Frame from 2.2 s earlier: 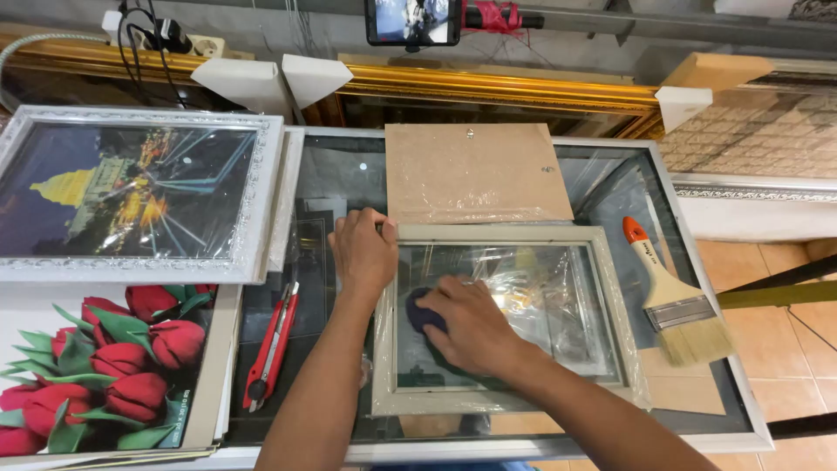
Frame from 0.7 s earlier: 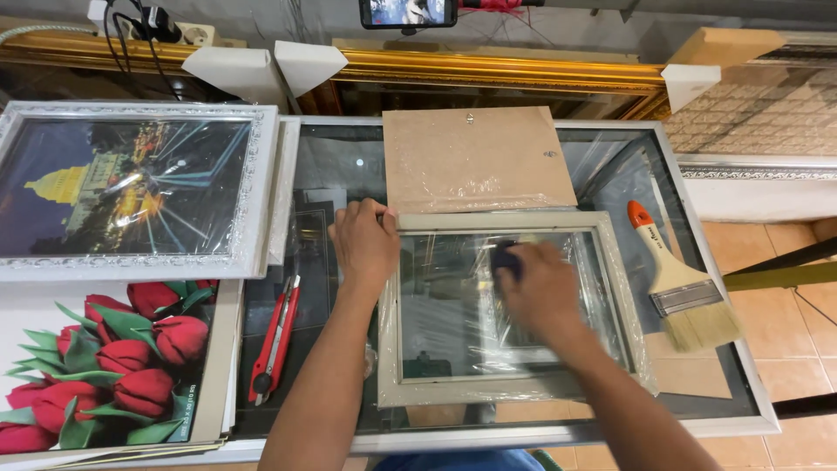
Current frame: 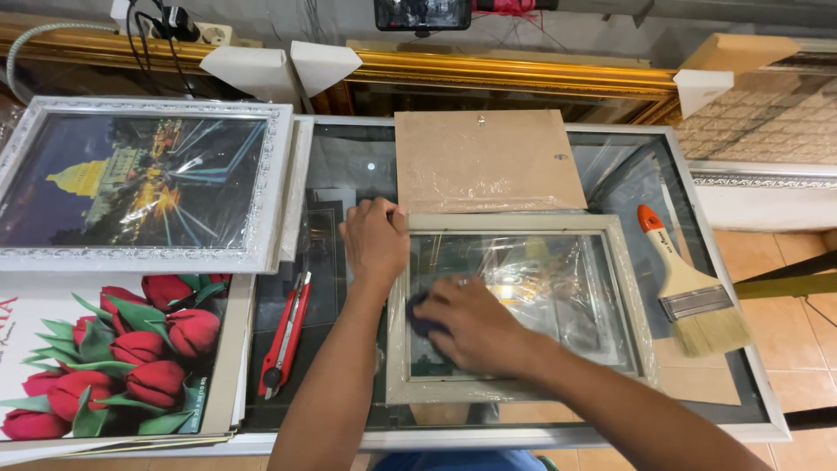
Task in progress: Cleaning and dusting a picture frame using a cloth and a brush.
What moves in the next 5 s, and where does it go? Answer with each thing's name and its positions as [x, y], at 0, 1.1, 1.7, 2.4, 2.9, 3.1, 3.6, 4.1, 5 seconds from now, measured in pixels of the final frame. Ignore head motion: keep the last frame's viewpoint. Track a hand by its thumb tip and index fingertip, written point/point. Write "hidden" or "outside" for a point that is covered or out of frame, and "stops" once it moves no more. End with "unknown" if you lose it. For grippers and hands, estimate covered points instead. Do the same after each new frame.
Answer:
dark navy cleaning cloth: [422, 313] [501, 274] [500, 272] [427, 246] [440, 249] [445, 251] [457, 254] [459, 291] [462, 359]
left hand: [401, 211]/[396, 220] [471, 260]/[496, 274] [497, 275]/[490, 249] [432, 233]/[409, 238] [585, 250]/[573, 245] [607, 252]/[586, 248] [467, 267]/[440, 254] [603, 251]/[599, 247] [437, 356]/[464, 362]
right hand: [434, 335]/[423, 318] [503, 299]/[513, 258] [512, 288]/[511, 244] [599, 229]/[608, 213] [628, 225]/[613, 210] [605, 233]/[607, 209] [606, 233]/[604, 216] [613, 230]/[603, 211] [600, 229]/[601, 215]

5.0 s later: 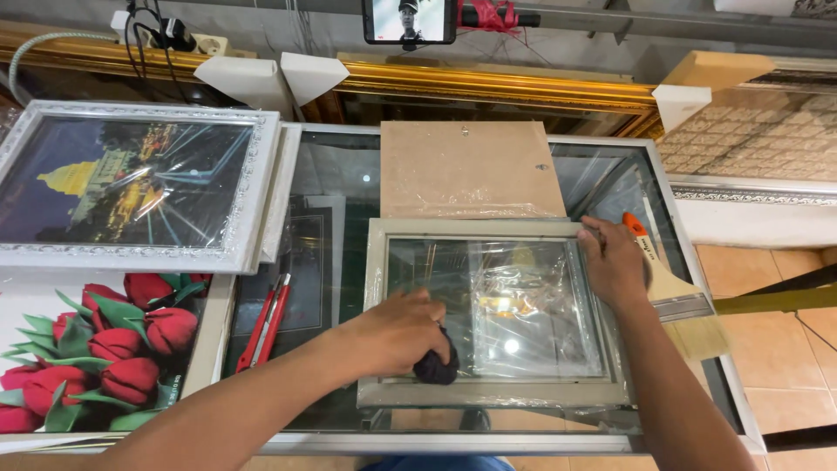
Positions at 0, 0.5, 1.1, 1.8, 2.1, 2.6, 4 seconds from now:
dark navy cleaning cloth: [437, 360] [581, 318] [488, 264] [409, 287] [433, 275] [475, 255] [547, 254]
left hand: [412, 356]/[438, 363] [562, 329]/[567, 318] [503, 286]/[501, 278] [405, 274]/[391, 268] [536, 274]/[526, 269] [470, 247]/[458, 238] [395, 224]/[390, 218]
right hand: [581, 235]/[584, 222] [587, 231]/[585, 221] [592, 230]/[584, 221] [587, 236]/[582, 225] [591, 232]/[582, 221] [548, 245]/[560, 213] [539, 269]/[552, 246]

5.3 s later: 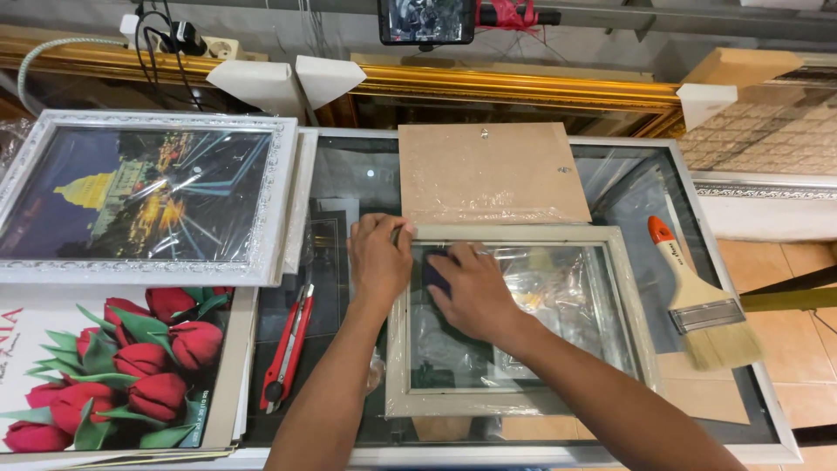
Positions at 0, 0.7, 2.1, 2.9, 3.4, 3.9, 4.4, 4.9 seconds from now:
dark navy cleaning cloth: [435, 272] [515, 272] [598, 313] [455, 357] [518, 339] [553, 339] [422, 307] [560, 304]
right hand: [432, 289]/[430, 260] [510, 286]/[516, 259] [591, 316]/[614, 291] [486, 386]/[447, 369] [544, 364]/[520, 362] [592, 380]/[557, 368] [432, 345]/[419, 327] [561, 328]/[548, 302]

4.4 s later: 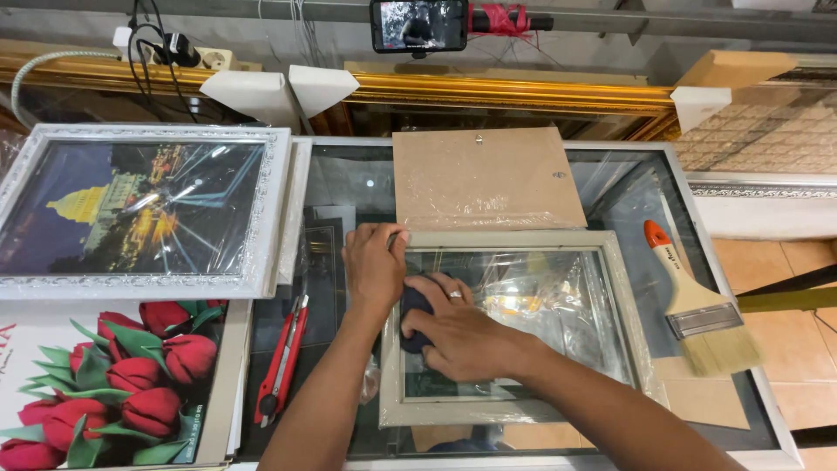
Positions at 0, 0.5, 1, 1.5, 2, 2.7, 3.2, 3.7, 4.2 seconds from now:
dark navy cleaning cloth: [417, 314] [557, 309] [417, 282] [415, 264] [596, 271] [434, 368] [520, 352] [542, 323] [416, 278]
right hand: [428, 352]/[415, 334] [558, 333]/[545, 307] [414, 301]/[414, 280] [413, 282]/[415, 262] [598, 286]/[592, 268] [455, 391]/[432, 382] [539, 385]/[524, 377] [553, 353]/[535, 328] [408, 302]/[410, 273]

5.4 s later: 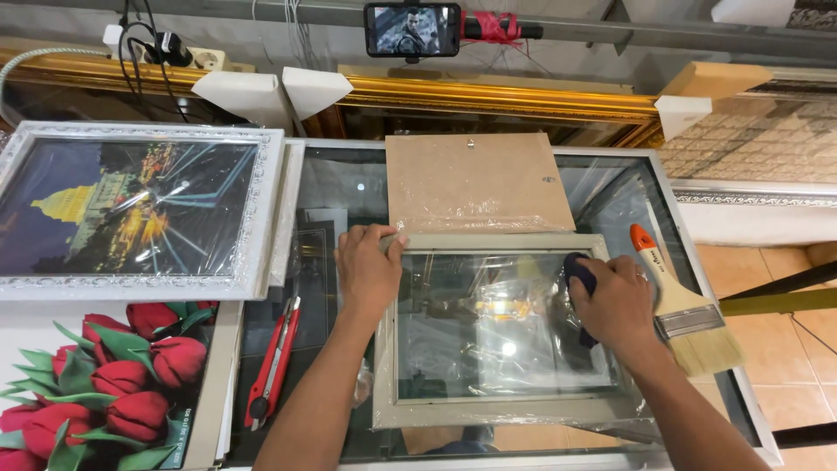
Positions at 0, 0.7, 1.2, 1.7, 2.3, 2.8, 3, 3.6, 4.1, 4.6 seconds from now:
dark navy cleaning cloth: [579, 281] [422, 368] [499, 283] [486, 317] [413, 262] [520, 265] [504, 263] [456, 256] [454, 309] [453, 366]
left hand: [402, 241]/[394, 237] [387, 236]/[389, 231] [497, 302]/[485, 259] [480, 332]/[459, 290] [416, 270]/[402, 251] [527, 288]/[513, 277] [598, 276]/[586, 272] [458, 280]/[450, 276] [589, 276]/[581, 280] [421, 364]/[451, 364]
right hand: [573, 284]/[581, 265] [438, 396]/[412, 368] [501, 299]/[509, 265] [506, 333]/[496, 291] [566, 243]/[566, 220] [611, 223]/[587, 223] [615, 225]/[586, 226] [600, 240]/[584, 227] [605, 232]/[584, 228] [590, 243]/[585, 233]

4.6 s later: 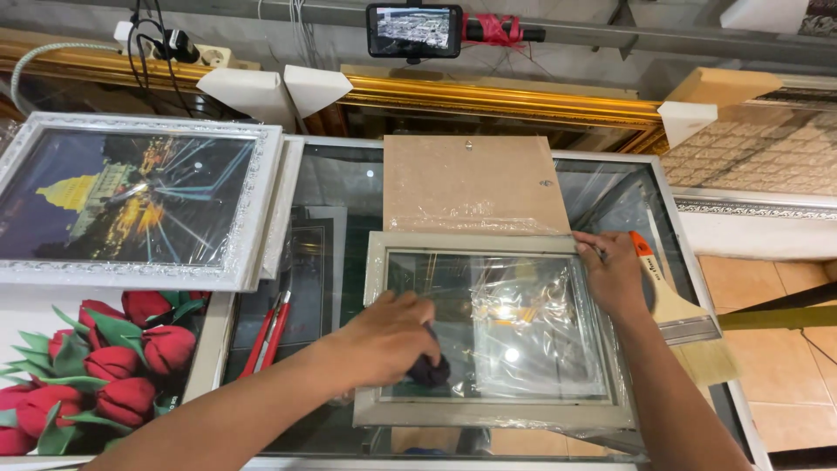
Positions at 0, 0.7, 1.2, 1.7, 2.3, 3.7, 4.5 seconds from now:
dark navy cleaning cloth: [430, 365] [578, 264] [583, 267] [391, 257] [433, 262] [476, 367] [442, 327]
left hand: [397, 361]/[428, 362] [576, 284]/[572, 253] [394, 221]/[396, 217] [379, 232]/[371, 231] stops
right hand: [581, 248]/[577, 237] [616, 233]/[612, 206] [567, 275]/[587, 244] [386, 283]/[391, 257] [421, 283]/[435, 257] [513, 387]/[472, 376] [468, 351]/[437, 336]

